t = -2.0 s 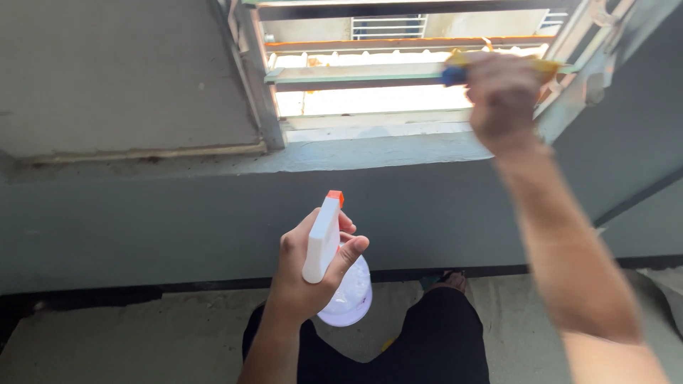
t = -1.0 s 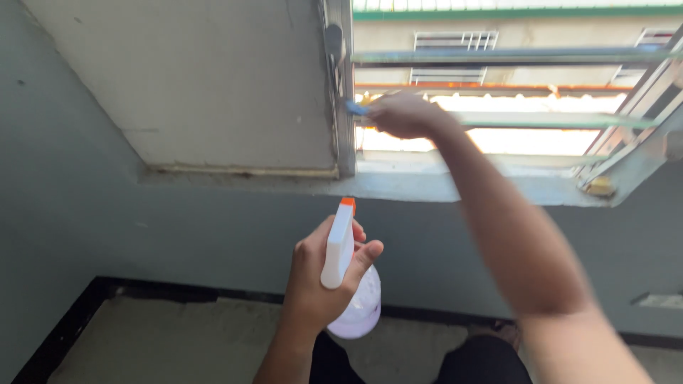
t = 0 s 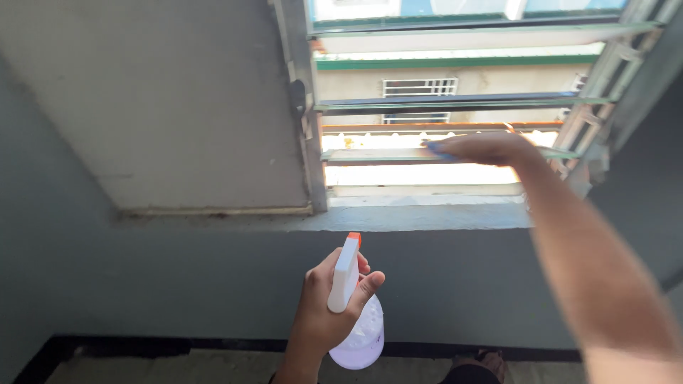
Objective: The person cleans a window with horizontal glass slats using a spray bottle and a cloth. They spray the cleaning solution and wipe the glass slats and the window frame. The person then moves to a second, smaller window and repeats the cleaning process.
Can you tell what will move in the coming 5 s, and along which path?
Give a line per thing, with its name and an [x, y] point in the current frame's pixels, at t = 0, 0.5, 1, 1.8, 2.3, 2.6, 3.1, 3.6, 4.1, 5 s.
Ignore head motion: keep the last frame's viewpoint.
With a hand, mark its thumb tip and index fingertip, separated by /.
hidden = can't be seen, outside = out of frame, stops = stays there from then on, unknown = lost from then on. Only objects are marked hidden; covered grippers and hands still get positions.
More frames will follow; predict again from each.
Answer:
spray bottle with orange nozzle: [352, 305] [375, 299] [388, 303] [391, 319] [391, 321] [395, 325] [389, 325] [386, 324] [385, 323] [399, 330]
yellow, blue and pink cloth: [455, 151] [374, 149] [552, 146] [414, 173] [505, 176] [413, 184] [424, 180] [453, 173] [489, 165] [427, 178]
left hand: [384, 273]/[362, 277] [407, 272]/[385, 273] [419, 275]/[396, 270] [423, 290]/[400, 283] [427, 293]/[403, 286] [429, 298]/[406, 291] [422, 296]/[397, 293] [416, 295]/[393, 292] [416, 295]/[395, 289] [431, 302]/[407, 294]
right hand: [430, 146]/[418, 147] [367, 155]/[378, 162] [533, 159]/[533, 133] [399, 160]/[419, 182] [477, 156]/[516, 182] [407, 176]/[420, 185] [417, 169]/[434, 180] [439, 167]/[458, 182] [499, 168]/[481, 159] [430, 187]/[410, 173]

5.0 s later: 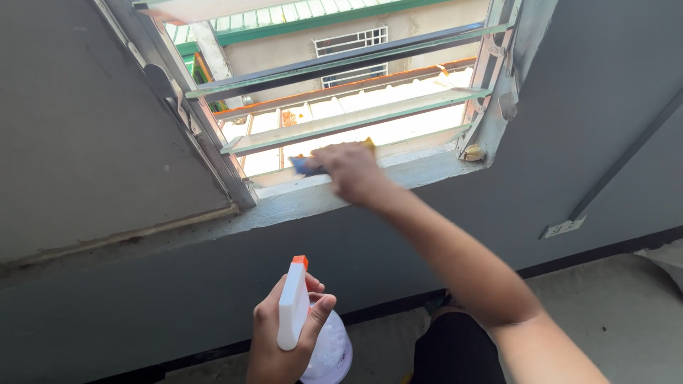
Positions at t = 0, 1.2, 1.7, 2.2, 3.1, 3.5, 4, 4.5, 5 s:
spray bottle with orange nozzle: [309, 329] [294, 331] [305, 319] [293, 330] [397, 288] [467, 272] [436, 256] [382, 281] [378, 279]
yellow, blue and pink cloth: [329, 160] [341, 172] [428, 160] [372, 174] [453, 159] [475, 156] [458, 155] [491, 204] [485, 135]
left hand: [334, 293]/[317, 288] [318, 294]/[299, 292] [328, 285]/[312, 286] [314, 296]/[301, 296] [435, 264]/[411, 259] [521, 254]/[495, 207] [477, 233]/[449, 180] [418, 256]/[390, 209] [416, 254]/[391, 211]
right hand: [334, 168]/[312, 159] [348, 147]/[338, 151] [405, 174]/[407, 149] [349, 190]/[351, 175] [445, 176]/[445, 151] [454, 173]/[455, 151] [431, 164]/[435, 147] [493, 168]/[494, 155] [493, 136]/[493, 122]

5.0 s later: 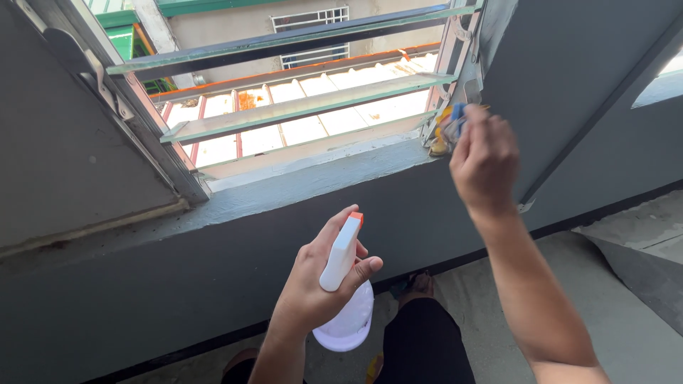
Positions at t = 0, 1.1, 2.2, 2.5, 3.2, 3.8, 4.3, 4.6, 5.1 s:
spray bottle with orange nozzle: [344, 286] [343, 292] [343, 288] [352, 288] [461, 185] [464, 158] [443, 179] [402, 184] [355, 206]
yellow, blue and pink cloth: [456, 126] [461, 133] [408, 162] [445, 159] [566, 33] outside outside outside outside
left hand: [386, 259]/[358, 209] [386, 265]/[357, 214] [385, 263]/[358, 212] [389, 258]/[368, 241] [529, 138]/[479, 142] [525, 99]/[475, 123] [511, 126]/[463, 133] [455, 132]/[413, 144] [403, 152]/[366, 160]
right hand: [464, 127]/[465, 112] [450, 161]/[455, 123] [394, 180]/[382, 163] [460, 172]/[444, 155] [527, 67]/[526, 41] [594, 17]/outside [505, 10]/outside outside outside

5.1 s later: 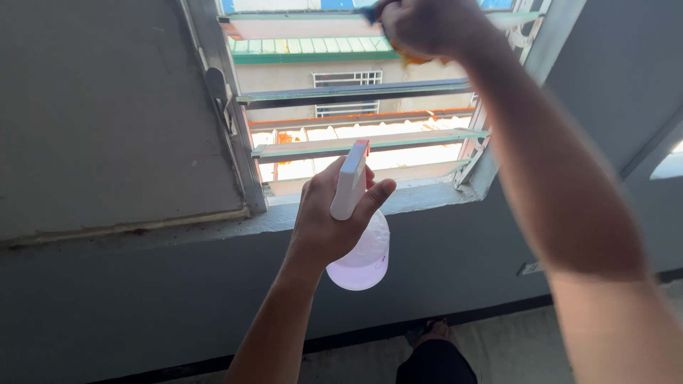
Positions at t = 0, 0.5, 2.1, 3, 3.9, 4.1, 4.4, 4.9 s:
spray bottle with orange nozzle: [356, 220] [349, 221] [379, 226] [478, 84] [459, 105] [435, 122] [414, 144] [419, 152]
yellow, blue and pink cloth: [399, 32] [478, 28] [505, 22] outside outside outside [540, 3] [540, 1]
left hand: [394, 182]/[370, 188] [389, 184]/[365, 188] [426, 200]/[397, 194] [536, 35]/[493, 45] [511, 62]/[472, 62] [482, 79]/[447, 79] [459, 102]/[427, 95] [468, 113]/[432, 116]
right hand: [404, 11]/[410, 24] [493, 20]/outside [510, 2]/outside outside outside outside outside [547, 5]/outside

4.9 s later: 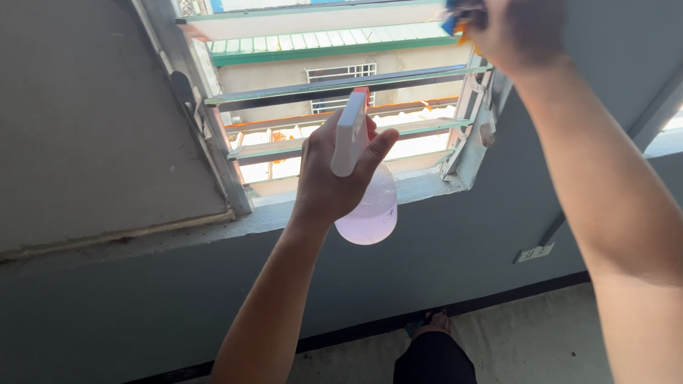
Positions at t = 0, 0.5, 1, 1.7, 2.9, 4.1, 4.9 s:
spray bottle with orange nozzle: [361, 173] [304, 227] [251, 335] [269, 381] [465, 332] outside outside
yellow, blue and pink cloth: [467, 19] [276, 54] [241, 171] [335, 292] [565, 340] outside outside
left hand: [397, 134]/[371, 138] [330, 187]/[312, 186] [268, 297]/[253, 299] [293, 348]/[279, 345] [498, 355]/[482, 338] outside outside
right hand: [475, 23]/outside [272, 59]/[265, 36] [231, 179]/[222, 158] [350, 263]/[322, 261] [609, 321]/[560, 291] outside outside

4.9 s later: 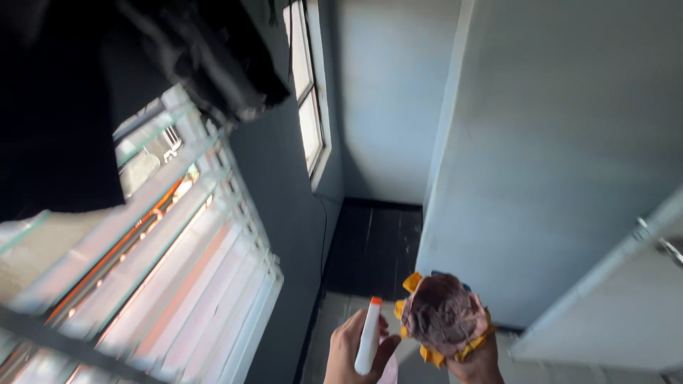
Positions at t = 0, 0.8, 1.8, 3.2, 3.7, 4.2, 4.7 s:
spray bottle with orange nozzle: [374, 350] [380, 99] [357, 40] outside outside outside outside
yellow, blue and pink cloth: [443, 317] [397, 87] [365, 13] outside outside outside outside
left hand: [399, 341]/[384, 326] [390, 93]/[381, 90] [364, 31]/[354, 34] outside outside outside outside
right hand: [480, 299]/[449, 290] [411, 74]/[394, 75] [372, 1]/[357, 3] outside outside outside outside

